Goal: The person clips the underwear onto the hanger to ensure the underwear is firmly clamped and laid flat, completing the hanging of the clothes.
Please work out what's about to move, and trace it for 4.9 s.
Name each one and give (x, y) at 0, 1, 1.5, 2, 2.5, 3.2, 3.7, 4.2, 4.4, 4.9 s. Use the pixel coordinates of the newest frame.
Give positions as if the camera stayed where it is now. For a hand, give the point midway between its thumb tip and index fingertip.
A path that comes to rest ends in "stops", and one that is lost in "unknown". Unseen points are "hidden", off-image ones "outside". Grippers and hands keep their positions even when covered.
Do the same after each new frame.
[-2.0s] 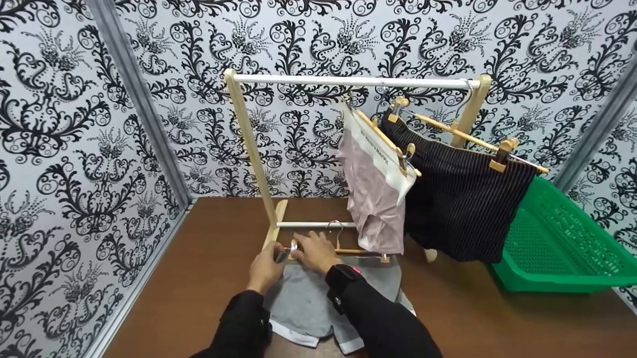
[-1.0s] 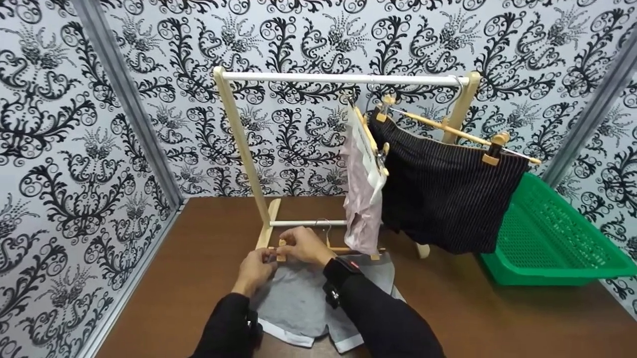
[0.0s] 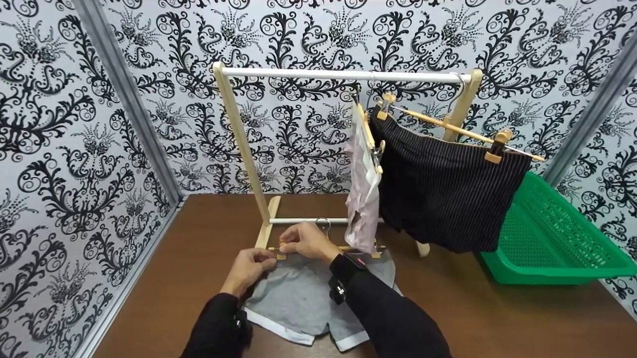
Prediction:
gray boxer briefs with white trim: (317, 294) (319, 294) (320, 294) (321, 293) (323, 295) (333, 294) stops
left hand: (277, 264) (283, 260) (282, 259) (281, 256) (279, 253) (303, 251) (357, 259) (372, 250) (376, 252) (379, 250)
right hand: (282, 248) (285, 251) (285, 249) (288, 252) (296, 256) (363, 274) (389, 265) (387, 261) (385, 263) (385, 269)

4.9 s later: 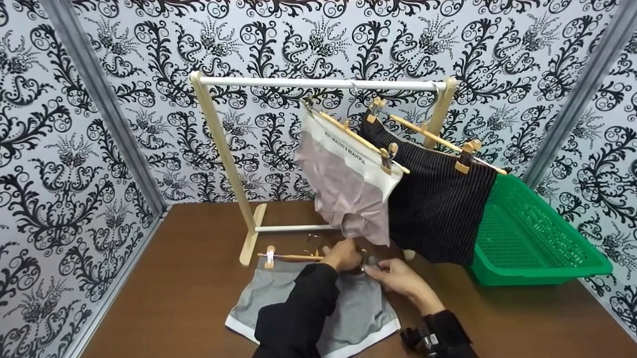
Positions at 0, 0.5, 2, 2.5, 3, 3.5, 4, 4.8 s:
left hand: (364, 256) (365, 245) (363, 233) (363, 236) (365, 241) (369, 243) (362, 253) (323, 253)
right hand: (370, 275) (373, 270) (374, 259) (374, 259) (375, 256) (378, 257) (378, 255) (367, 267)

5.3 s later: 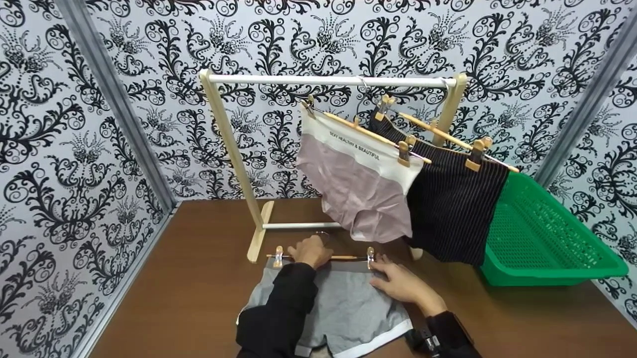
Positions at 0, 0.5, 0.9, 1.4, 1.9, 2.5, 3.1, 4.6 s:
gray boxer briefs with white trim: (329, 301) (330, 302) (326, 302) (290, 282) (296, 269) (313, 245) (308, 229) hidden
wooden clip hanger: (323, 258) (323, 258) (318, 255) (297, 234) (295, 222) (300, 193) (296, 169) hidden
left hand: (328, 253) (326, 256) (321, 252) (303, 226) (297, 211) (301, 182) (296, 152) unknown
right hand: (372, 274) (373, 270) (376, 259) (358, 260) (355, 239) (343, 214) (322, 194) unknown

